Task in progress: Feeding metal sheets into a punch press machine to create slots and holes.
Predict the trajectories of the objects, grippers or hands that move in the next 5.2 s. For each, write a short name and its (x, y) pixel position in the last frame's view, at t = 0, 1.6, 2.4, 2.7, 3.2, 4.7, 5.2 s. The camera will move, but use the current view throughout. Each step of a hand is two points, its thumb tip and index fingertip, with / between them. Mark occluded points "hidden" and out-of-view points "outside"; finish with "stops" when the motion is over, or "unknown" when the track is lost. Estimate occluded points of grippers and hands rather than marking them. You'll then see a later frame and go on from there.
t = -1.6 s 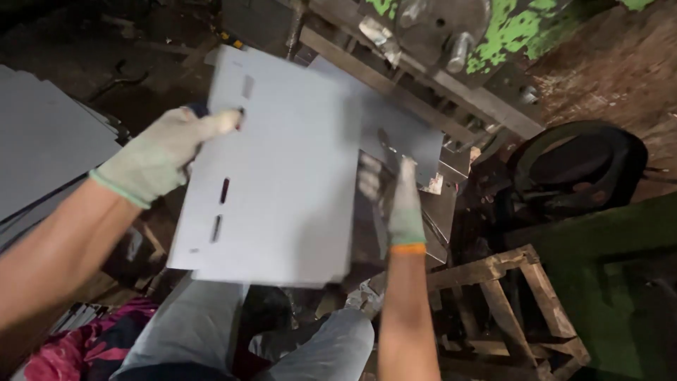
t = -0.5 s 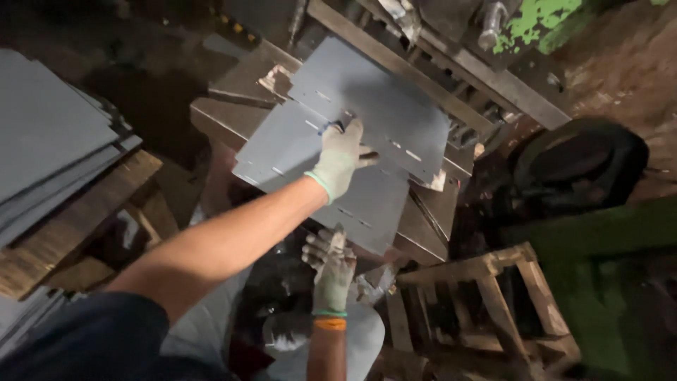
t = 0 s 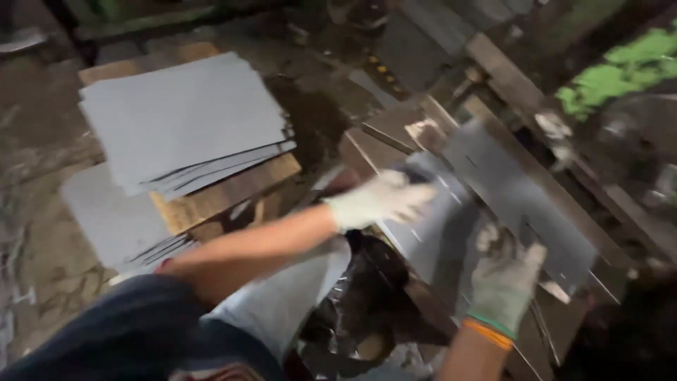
grey metal sheet: (520, 206) (424, 233) stops
grey metal sheet: (182, 116) (530, 195) (523, 201) (512, 216) (417, 286) (406, 222) (473, 204)
grey metal sheet: hidden (264, 101) (264, 101) (180, 119) (414, 148) (542, 206) (563, 212)
left hand: (424, 187)/(414, 192) (510, 199)/(498, 197) (300, 154)/(276, 134) (219, 171)/(217, 151) (370, 135)/(359, 153) (410, 193)/(392, 200) (421, 166)/(430, 166)
right hand: (540, 247)/(513, 232) (434, 293)/(428, 280) (540, 241)/(521, 222) (509, 257)/(498, 246) (417, 339)/(410, 325) (526, 296)/(476, 263) (496, 285)/(480, 267)

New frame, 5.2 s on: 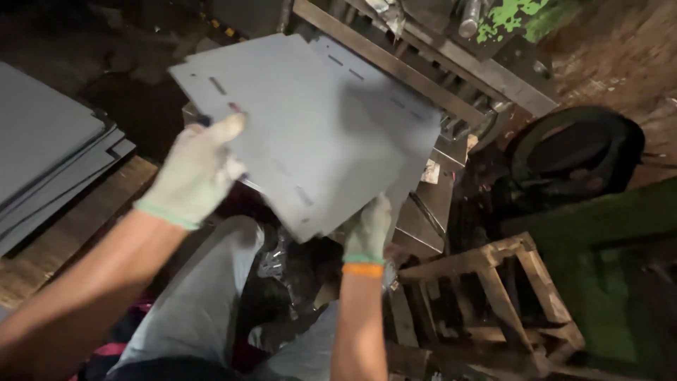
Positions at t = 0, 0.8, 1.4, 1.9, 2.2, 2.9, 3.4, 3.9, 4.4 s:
grey metal sheet: (301, 132) (364, 103) (371, 114) (291, 193) (317, 186) (315, 181) (315, 181) hidden hidden
grey metal sheet: (397, 106) (317, 206) (305, 232) (323, 128) (362, 112) (361, 115) (354, 117) (291, 184) (258, 192)
grey metal sheet: (40, 127) (40, 127) (40, 127) (40, 127) (40, 127) (40, 127) (40, 127) outside outside
left hand: (239, 120)/(252, 117) (354, 120)/(348, 120) (308, 180)/(296, 184) (264, 108)/(264, 125) (352, 118)/(348, 122) (357, 115)/(356, 118) (156, 166)/(130, 163) (36, 222)/(19, 201) (49, 199)/outside
right hand: (382, 191)/(368, 185) (350, 268)/(340, 253) (369, 275)/(362, 255) (366, 199)/(356, 196) (338, 239)/(325, 235) (345, 230)/(325, 234) (404, 144)/(387, 141) (358, 222)/(350, 215) (342, 232)/(333, 224)

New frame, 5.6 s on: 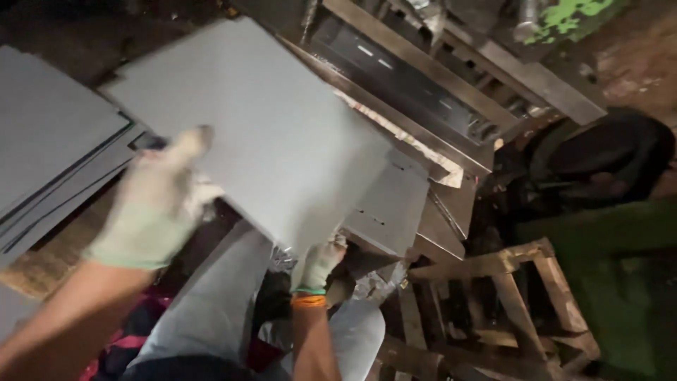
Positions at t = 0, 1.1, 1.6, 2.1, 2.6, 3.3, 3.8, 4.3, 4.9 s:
grey metal sheet: (259, 135) (378, 106) (393, 112) (391, 111) (387, 112) (341, 227) (325, 230) (322, 239) (344, 128)
grey metal sheet: (48, 127) (48, 127) (48, 127) outside outside (353, 113) (380, 105) (384, 109) (309, 196)
left hand: (202, 139)/(207, 167) (365, 109)/(364, 113) (68, 213)/outside (66, 212)/(20, 190) (53, 217)/(27, 197) (324, 113)/(316, 114) (367, 111)/(359, 115) (364, 159)/(347, 159) (302, 111)/(296, 120)
right hand: (335, 216)/(328, 207) (403, 180)/(390, 171) (408, 129)/(391, 118) (404, 133)/(389, 127) (395, 139)/(382, 130) (342, 280)/(347, 259) (314, 297)/(333, 278) (356, 292)/(359, 272) (379, 207)/(366, 198)

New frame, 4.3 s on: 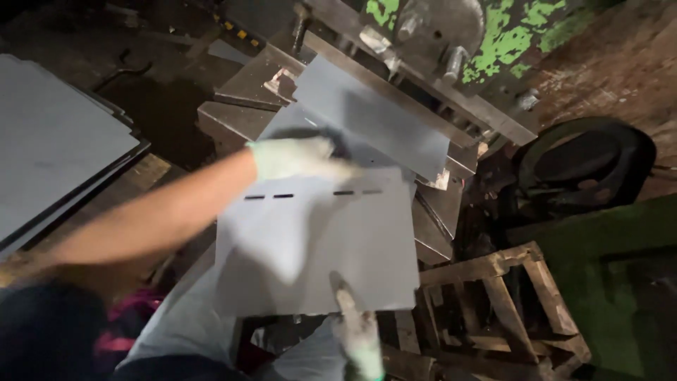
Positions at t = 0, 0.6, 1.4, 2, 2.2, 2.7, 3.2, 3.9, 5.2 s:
grey metal sheet: (315, 243) (335, 138) (368, 118) (392, 119) (302, 204) (324, 191) (315, 192) (315, 192) hidden
grey metal sheet: (370, 119) (302, 201) (284, 245) (294, 137) (337, 147) (371, 115) (372, 127) (364, 153) (325, 196)
grey metal sheet: (53, 138) (53, 138) (53, 138) (53, 138) (53, 138) (53, 138) (53, 138) outside (374, 127)
left hand: (352, 164)/(337, 166) (294, 121)/(289, 129) (359, 120)/(354, 132) (245, 107)/(261, 121) (296, 113)/(299, 122) (359, 126)/(356, 132) (366, 126)/(361, 130) (60, 252)/(41, 218) (357, 129)/(355, 133)
right hand: (348, 294)/(351, 275) (368, 210)/(357, 203) (320, 299)/(323, 279) (385, 162)/(375, 161) (353, 217)/(343, 210) (335, 246)/(323, 238) (346, 233)/(320, 232) (370, 192)/(362, 186) (354, 250)/(328, 245)

